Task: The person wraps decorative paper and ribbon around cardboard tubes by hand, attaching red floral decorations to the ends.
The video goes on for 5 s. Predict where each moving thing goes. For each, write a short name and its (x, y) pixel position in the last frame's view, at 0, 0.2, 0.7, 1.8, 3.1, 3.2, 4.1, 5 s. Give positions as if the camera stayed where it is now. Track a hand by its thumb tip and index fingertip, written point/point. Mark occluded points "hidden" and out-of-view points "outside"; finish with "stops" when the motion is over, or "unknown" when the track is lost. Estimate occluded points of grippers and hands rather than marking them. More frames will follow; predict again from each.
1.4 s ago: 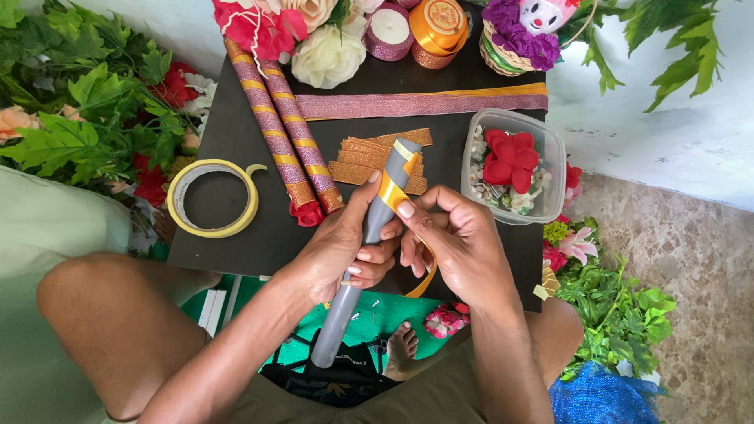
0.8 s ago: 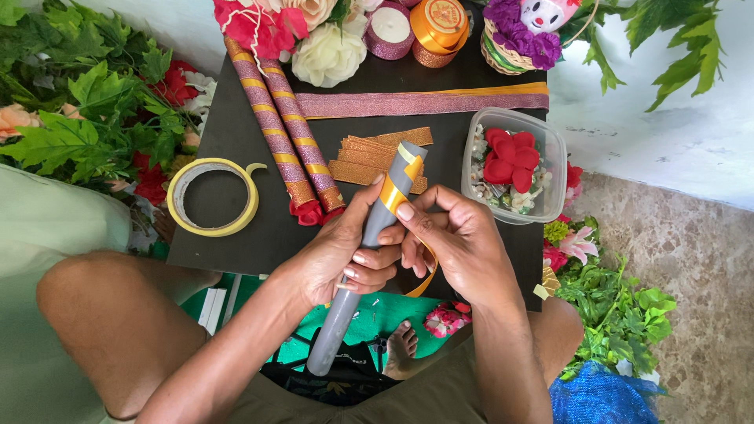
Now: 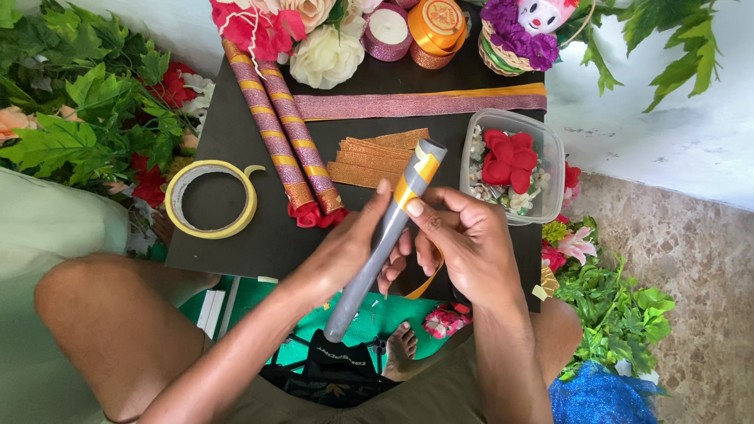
gray tube: (383, 243) (377, 243) (369, 237) (371, 250) (373, 233) (372, 234) (373, 245) (380, 230)
left hand: (388, 177)/(409, 253) (398, 186)/(400, 249) (381, 170)/(386, 242) (382, 172)/(382, 247) (385, 173)/(389, 243) (384, 172)/(388, 241) (384, 174)/(384, 247) (396, 186)/(399, 247)
right hand: (409, 207)/(399, 210) (406, 205)/(397, 206) (404, 208)/(402, 222) (403, 211)/(402, 225) (405, 210)/(403, 224) (407, 209)/(405, 225) (403, 210)/(403, 216) (406, 205)/(396, 203)

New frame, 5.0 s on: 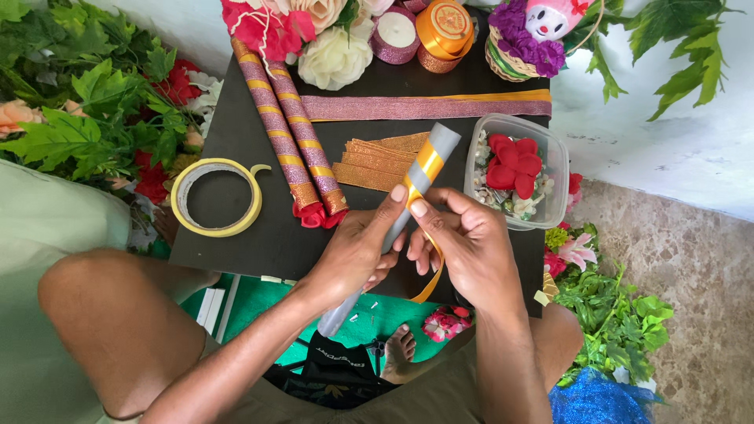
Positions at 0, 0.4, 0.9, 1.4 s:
right hand: (413, 208)/(403, 205) (416, 209)/(410, 223) (414, 207)/(411, 222) (412, 210)/(409, 207)

